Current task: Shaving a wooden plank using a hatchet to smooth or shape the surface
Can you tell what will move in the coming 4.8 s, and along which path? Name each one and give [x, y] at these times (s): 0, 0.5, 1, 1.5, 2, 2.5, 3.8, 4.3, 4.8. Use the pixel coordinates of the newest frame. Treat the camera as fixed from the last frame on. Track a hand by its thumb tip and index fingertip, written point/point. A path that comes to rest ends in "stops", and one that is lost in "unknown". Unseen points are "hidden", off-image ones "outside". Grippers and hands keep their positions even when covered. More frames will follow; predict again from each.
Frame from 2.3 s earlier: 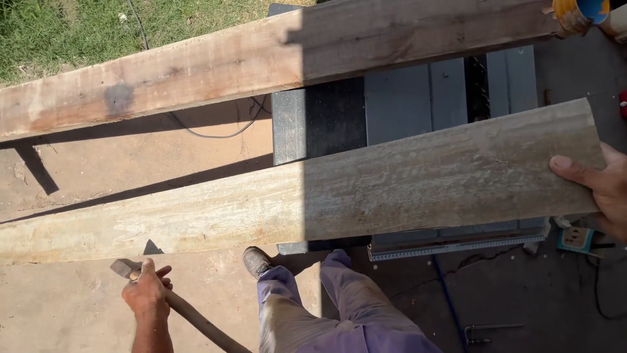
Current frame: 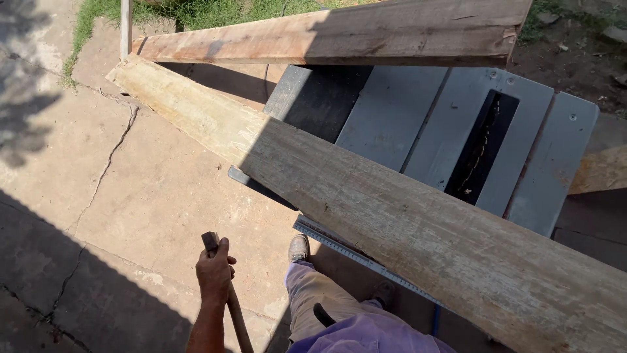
hatchet with wooden handle: [227, 289] [210, 309] [290, 274] [440, 265] outside [415, 265] outside [426, 312] [349, 254]
left hand: [224, 240]/[226, 247] [223, 255]/[219, 261] [311, 232]/[297, 209] [412, 255]/[422, 192] [282, 170]/[276, 117] stops

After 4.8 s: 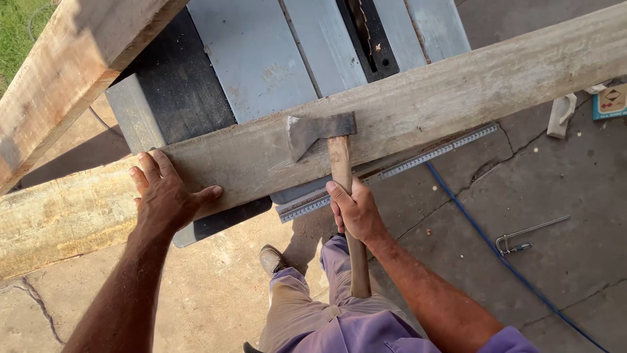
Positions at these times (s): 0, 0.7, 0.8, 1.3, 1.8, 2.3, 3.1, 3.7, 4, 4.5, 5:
hatchet with wooden handle: [346, 191] [327, 207] [340, 206] [353, 221] [412, 213] [323, 231] [302, 203] [315, 204] [298, 207] [260, 210] [226, 221]
left hand: [223, 189]/[156, 151] [224, 189]/[156, 150] [224, 190]/[156, 150] [224, 189]/[159, 150] [221, 192]/[162, 148] [219, 196]/[161, 151] [130, 218]/[76, 171] [129, 216]/[74, 168] [130, 218]/[77, 169] stops
right hand: [328, 180]/[335, 206] [311, 202]/[318, 221] [323, 200]/[330, 218] [337, 206]/[336, 229] [402, 197]/[402, 211] [307, 215]/[308, 215] [285, 174]/[292, 190] [297, 169]/[302, 191] [276, 175]/[285, 182] [237, 181]/[248, 190] [207, 194]/[214, 211]

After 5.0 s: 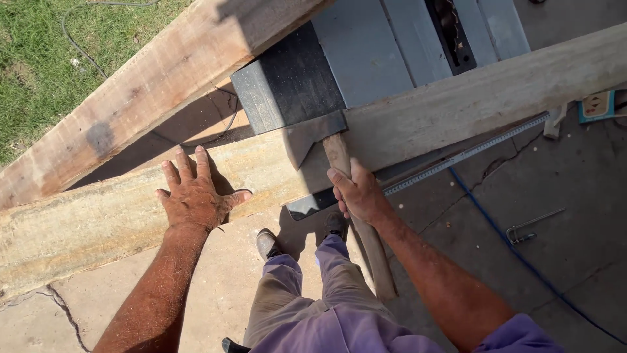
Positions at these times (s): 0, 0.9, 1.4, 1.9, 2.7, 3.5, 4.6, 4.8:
hatchet with wooden handle: [349, 191] [449, 168] [362, 203] [339, 209] [342, 223] [352, 224] [440, 175] [536, 126]
left hand: [251, 195]/[199, 149] [248, 202]/[195, 149] [248, 203]/[195, 151] [246, 203]/[196, 151] [247, 203]/[198, 150] [244, 204]/[194, 151] [183, 195]/[169, 164] [208, 220]/[165, 159]
right hand: [332, 167]/[335, 184] [445, 142]/[447, 151] [353, 186]/[354, 193] [331, 191]/[333, 196] [325, 207]/[332, 226] [334, 212]/[344, 221] [433, 154]/[428, 160] [532, 102]/[533, 111]

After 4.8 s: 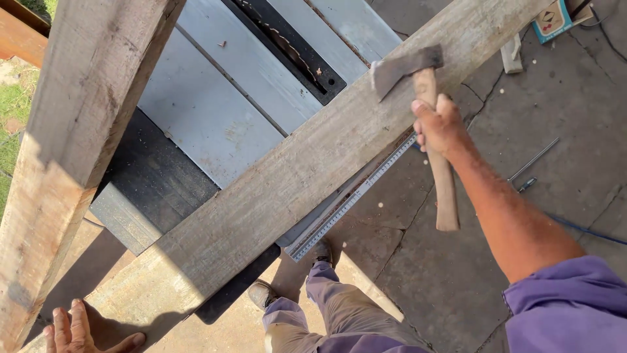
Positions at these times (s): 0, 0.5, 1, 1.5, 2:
hatchet with wooden handle: [431, 126] [387, 166] [343, 204] [410, 164] [384, 176]
left hand: [142, 339]/[74, 301] [144, 331]/[75, 303] [148, 334]/[78, 300] [152, 327]/[85, 296] [153, 328]/[87, 295]
right hand: [415, 102]/[422, 110] [365, 149]/[372, 152] [323, 186]/[333, 189] [384, 138]/[396, 143] [358, 150]/[370, 157]

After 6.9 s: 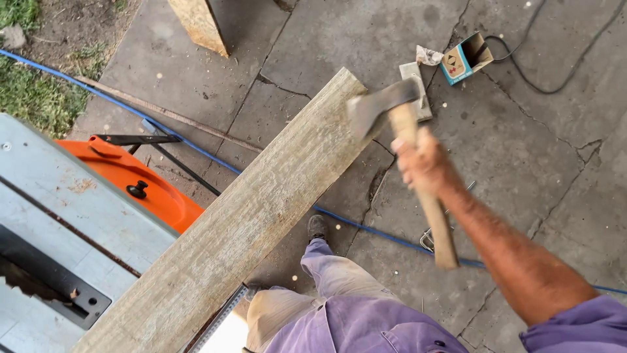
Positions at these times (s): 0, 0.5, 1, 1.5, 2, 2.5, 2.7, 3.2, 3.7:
hatchet with wooden handle: [415, 162] [365, 217] [409, 200] [400, 200] outside [323, 292] outside [269, 327] outside
right hand: [398, 140]/[407, 146] [347, 206]/[350, 207] [390, 186]/[404, 192] [382, 178]/[394, 184] [222, 348]/[235, 342] [303, 271]/[319, 273] [228, 352]/[245, 344] [250, 310]/[262, 313] outside

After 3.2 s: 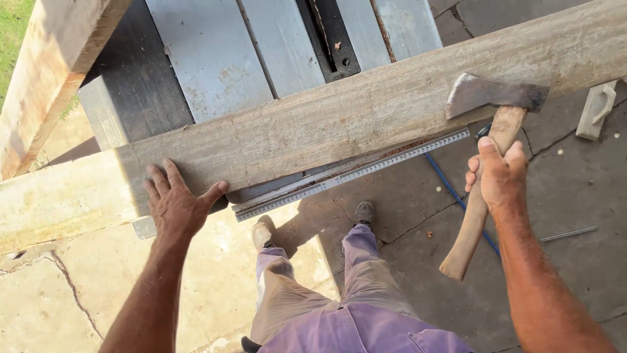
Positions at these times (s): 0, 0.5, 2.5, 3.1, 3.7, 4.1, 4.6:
hatchet with wooden handle: [490, 165] [357, 208] [189, 270] [320, 195] [264, 188] [156, 216] [152, 216]
long pale weathered wooden plank: [235, 152] [235, 152] [242, 162] [245, 168] [261, 166] [264, 162] [254, 163]
left hand: [228, 181]/[165, 161] [132, 215]/[98, 185] outside [18, 229]/[9, 252] [35, 230]/[43, 244] [46, 229]/[50, 251] [45, 230]/[50, 252]
right hand: [486, 138]/[488, 149] [343, 185]/[352, 191] [179, 241]/[191, 246] [311, 164]/[326, 162] [250, 166]/[272, 159] [144, 194]/[151, 212] [142, 195]/[151, 212]

